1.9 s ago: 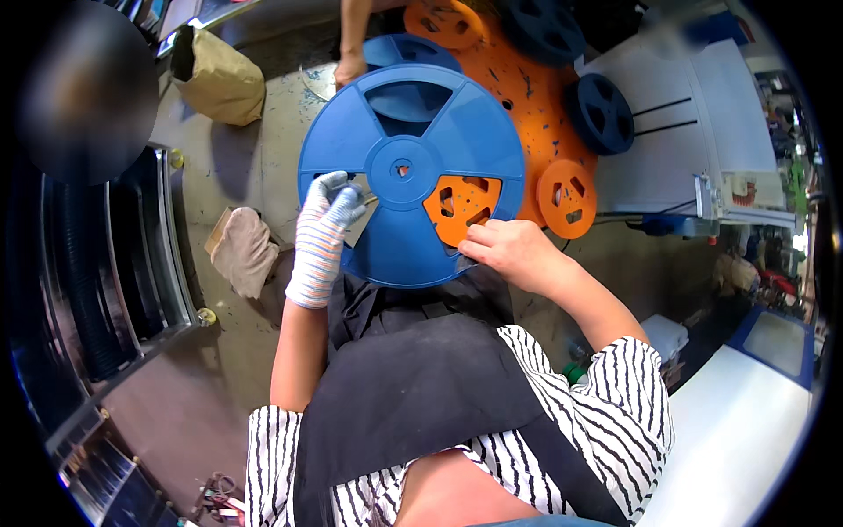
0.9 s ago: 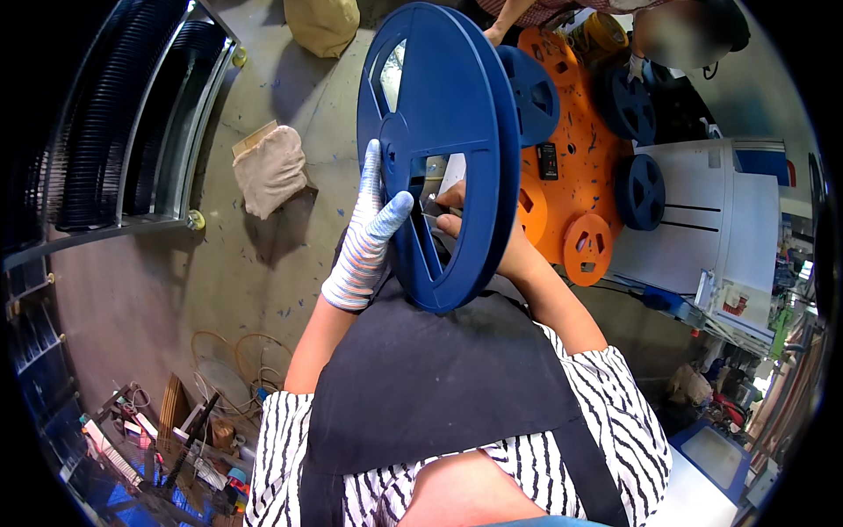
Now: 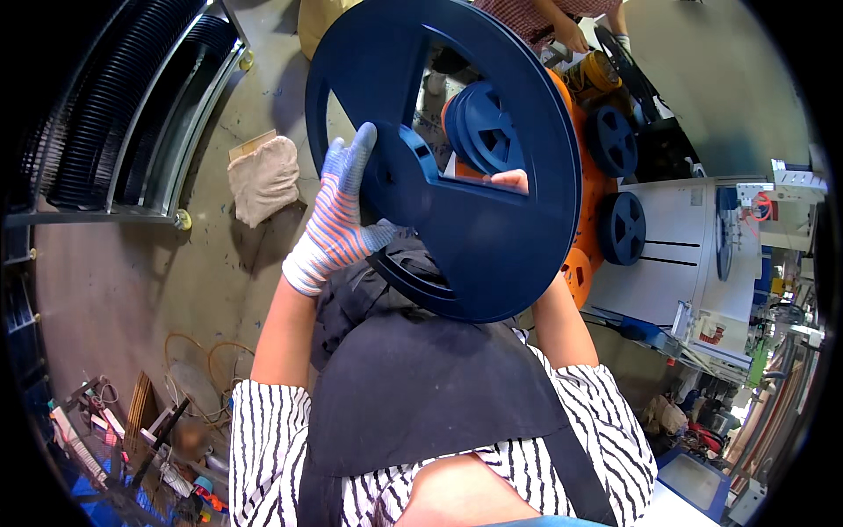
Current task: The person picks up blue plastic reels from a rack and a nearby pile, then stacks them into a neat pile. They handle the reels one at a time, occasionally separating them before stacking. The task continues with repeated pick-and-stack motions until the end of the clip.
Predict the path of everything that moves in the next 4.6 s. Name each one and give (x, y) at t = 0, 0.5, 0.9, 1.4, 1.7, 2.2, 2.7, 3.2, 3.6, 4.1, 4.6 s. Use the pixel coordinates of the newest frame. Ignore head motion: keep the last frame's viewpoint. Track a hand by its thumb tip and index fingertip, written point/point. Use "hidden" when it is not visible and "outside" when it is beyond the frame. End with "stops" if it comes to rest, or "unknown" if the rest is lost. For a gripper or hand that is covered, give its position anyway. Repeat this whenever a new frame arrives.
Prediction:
blue plastic reel: (435, 161) (424, 171) (435, 182) (429, 180) (299, 167) (337, 213) (350, 213) (363, 216) (329, 205) (347, 171) (467, 132)
small trimming knife: (436, 219) (449, 208) (459, 226) (488, 184) (502, 163) (405, 202) (422, 215) (432, 217) (497, 202) (546, 225) (536, 258)
left hand: (389, 217)/(368, 127) (363, 225)/(389, 150) (373, 235)/(407, 163) (367, 227)/(391, 154) (321, 208)/(376, 171) (303, 221)/(381, 225) (315, 232)/(395, 232) (296, 239)/(381, 237) (283, 231)/(363, 222) (315, 185)/(385, 173) (429, 172)/(415, 129)
right hand: (493, 195)/(485, 183) (452, 207)/(452, 201) (463, 231)/(467, 228) (524, 217)/(507, 212) (500, 175)/(503, 166) (433, 200)/(438, 198) (456, 222)/(452, 217) (468, 220)/(463, 212) (517, 211)/(515, 196) (554, 198)/(555, 191) (538, 247)/(540, 247)

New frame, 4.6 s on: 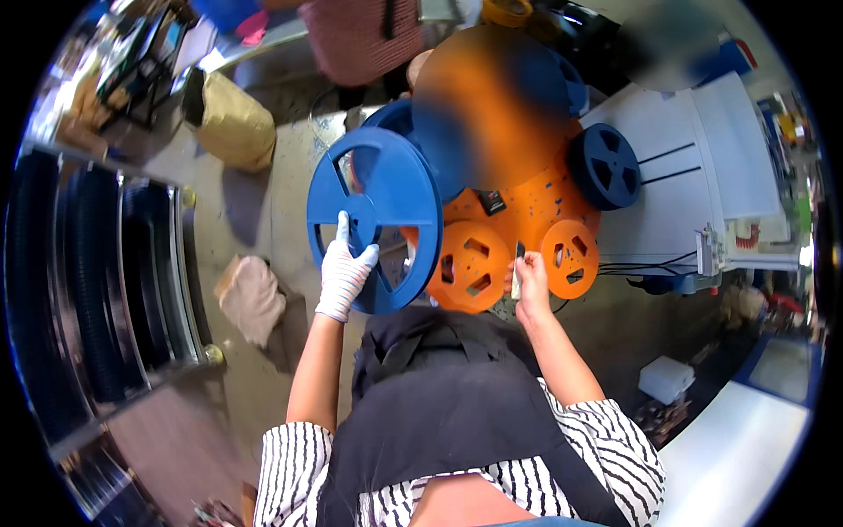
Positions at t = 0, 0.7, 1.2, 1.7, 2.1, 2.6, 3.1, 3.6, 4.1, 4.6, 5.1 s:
blue plastic reel: (371, 217) (424, 139) (361, 207) stops
blue plastic reel: hidden hidden (531, 109) (435, 169) (320, 266) (288, 333) (285, 341) (216, 386) (224, 390) (226, 396) (224, 397)
small trimming knife: (518, 270) hidden hidden (460, 274) (405, 315) (333, 365) (387, 349) (305, 354) (307, 356) (314, 356) (321, 356)
left hand: (373, 248)/(341, 212) (378, 210)/(364, 178) (385, 270)/(367, 236) (440, 204)/(393, 151) (341, 308)/(269, 249) (309, 376)/(242, 308) (307, 386)/(234, 312) (216, 393)/(252, 377) (235, 401)/(273, 391) (235, 409)/(280, 404) (231, 414)/(275, 408)
right hand: (516, 258)/(518, 256) (524, 136)/(531, 124) (517, 145)/(518, 134) (480, 265)/(479, 259) (452, 283)/(442, 280) (333, 359)/(339, 364) (370, 337)/(371, 339) (325, 349)/(320, 348) (335, 351)/(330, 353) (370, 345)/(366, 348) (350, 350)/(343, 353)

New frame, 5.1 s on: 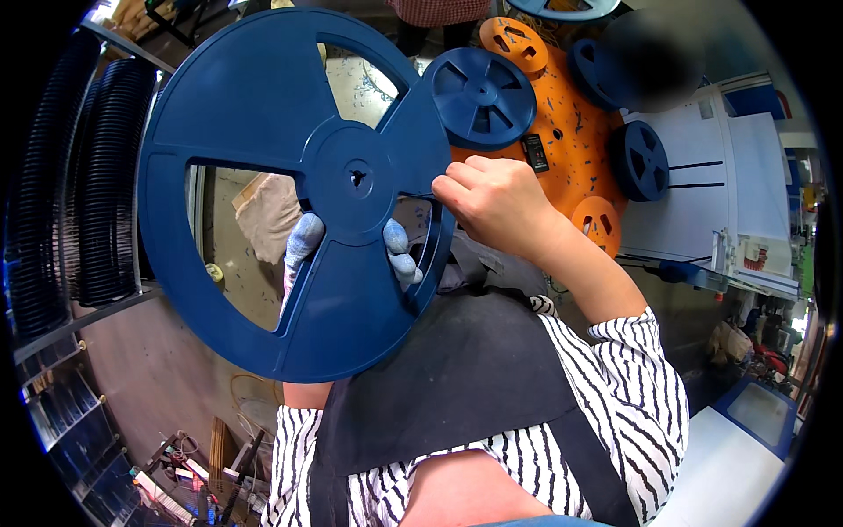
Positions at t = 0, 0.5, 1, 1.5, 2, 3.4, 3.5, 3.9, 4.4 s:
blue plastic reel: (314, 188) (305, 190) (308, 196) (315, 209) (233, 61) hidden hidden hidden hidden
small trimming knife: (424, 196) (493, 212) (489, 207) (475, 201) (519, 223) (571, 125) hidden hidden hidden
left hand: (305, 221)/(381, 212) (272, 241)/(347, 228) (264, 255)/(343, 240) (307, 217)/(353, 204) (223, 58)/(249, 48) (381, 268)/(376, 266) (380, 284)/(373, 282) (383, 281)/(373, 279) (530, 121)/(528, 82)
right hand: (457, 197)/(453, 194) (499, 215)/(504, 208) (500, 211)/(501, 199) (486, 206)/(487, 200) (524, 229)/(528, 226) (568, 132)/(573, 131) (576, 117)/(584, 111) (579, 113)/(576, 106) (575, 167)/(575, 160)

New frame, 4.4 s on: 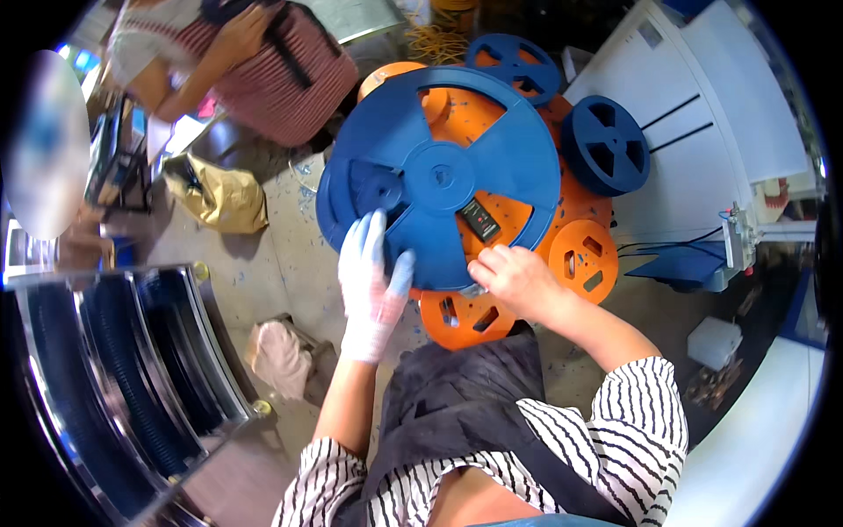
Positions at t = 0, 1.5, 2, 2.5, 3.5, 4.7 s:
blue plastic reel: (443, 177) (274, 477) (266, 479) (262, 483) (259, 522) (259, 523)
small trimming knife: hidden hidden hidden hidden (289, 488) (310, 487)
left hand: (405, 261)/(375, 219) (294, 497)/(253, 455) (305, 476)/(239, 472) (291, 497)/(247, 466) (274, 524)/(283, 495) outside/(280, 494)
right hand: (489, 278)/(485, 272) (335, 468)/(338, 466) (337, 417)/(337, 417) (334, 401)/(335, 399) (297, 482)/(290, 487) (317, 484)/(315, 489)

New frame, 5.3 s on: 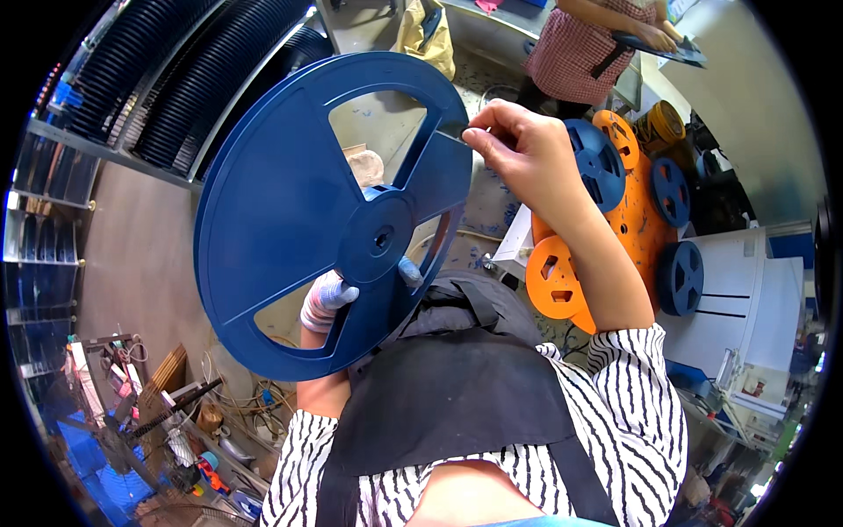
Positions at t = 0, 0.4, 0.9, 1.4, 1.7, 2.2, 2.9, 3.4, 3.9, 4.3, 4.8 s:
blue plastic reel: (345, 221) (328, 214) (402, 205) (409, 211) (375, 188) (389, 169) (394, 188) (392, 201) (394, 205) stops
small trimming knife: (456, 137) (513, 138) (390, 117) (359, 140) (445, 157) (525, 181) (521, 178) (434, 255) stops
left hand: (342, 284)/(393, 226) (277, 278)/(338, 243) (317, 257)/(390, 235) (320, 244)/(400, 229) (317, 217)/(404, 200) (392, 217)/(366, 174) (401, 257)/(366, 194) (414, 264)/(411, 224) (426, 273)/(415, 221) (428, 274)/(413, 221) (429, 280)/(414, 227)
right hand: (470, 136)/(475, 133) (523, 135)/(518, 126) (412, 119)/(408, 120) (380, 133)/(381, 139) (482, 141)/(471, 140) (552, 152)/(532, 153) (515, 170)/(517, 165) (455, 257)/(458, 250) (451, 257)/(460, 257) stops

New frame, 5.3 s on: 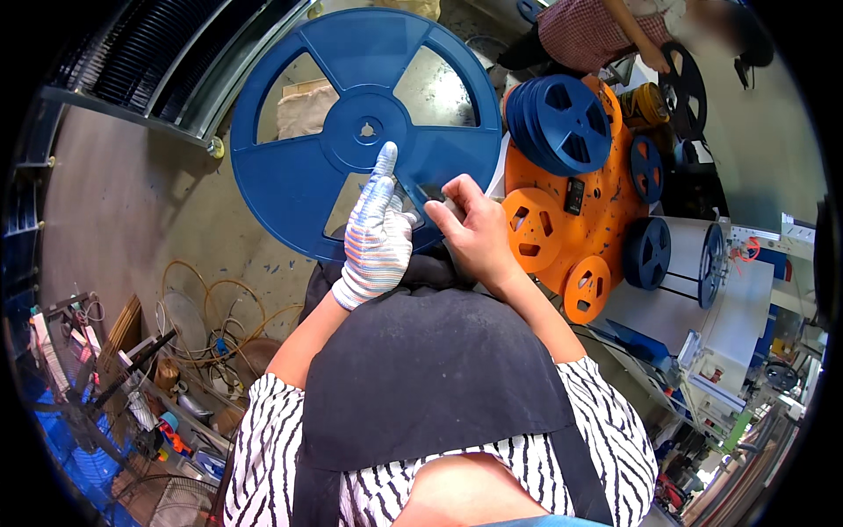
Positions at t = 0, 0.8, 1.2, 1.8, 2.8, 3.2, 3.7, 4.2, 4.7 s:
blue plastic reel: (367, 132) (364, 135) (394, 130) (558, 119) (568, 125) (572, 134) (571, 140) (566, 145) (556, 140)
small trimming knife: (433, 194) (434, 185) (482, 197) (548, 267) (582, 237) stops
left hand: (400, 217)/(393, 156) (412, 213)/(400, 162) (419, 191)/(425, 154) (545, 149)/(557, 139) (494, 156)/(496, 130) (429, 152)/(435, 128) (351, 139)/(353, 115) (344, 150)/(346, 127) (356, 163)/(354, 141)
right hand: (428, 207)/(443, 201) (422, 196)/(434, 190) (462, 200)/(471, 204) (547, 264)/(540, 267) (540, 168)/(556, 146) (555, 176)/(555, 164) (530, 171)/(539, 161) (518, 162)/(532, 152) (496, 147)/(515, 144)

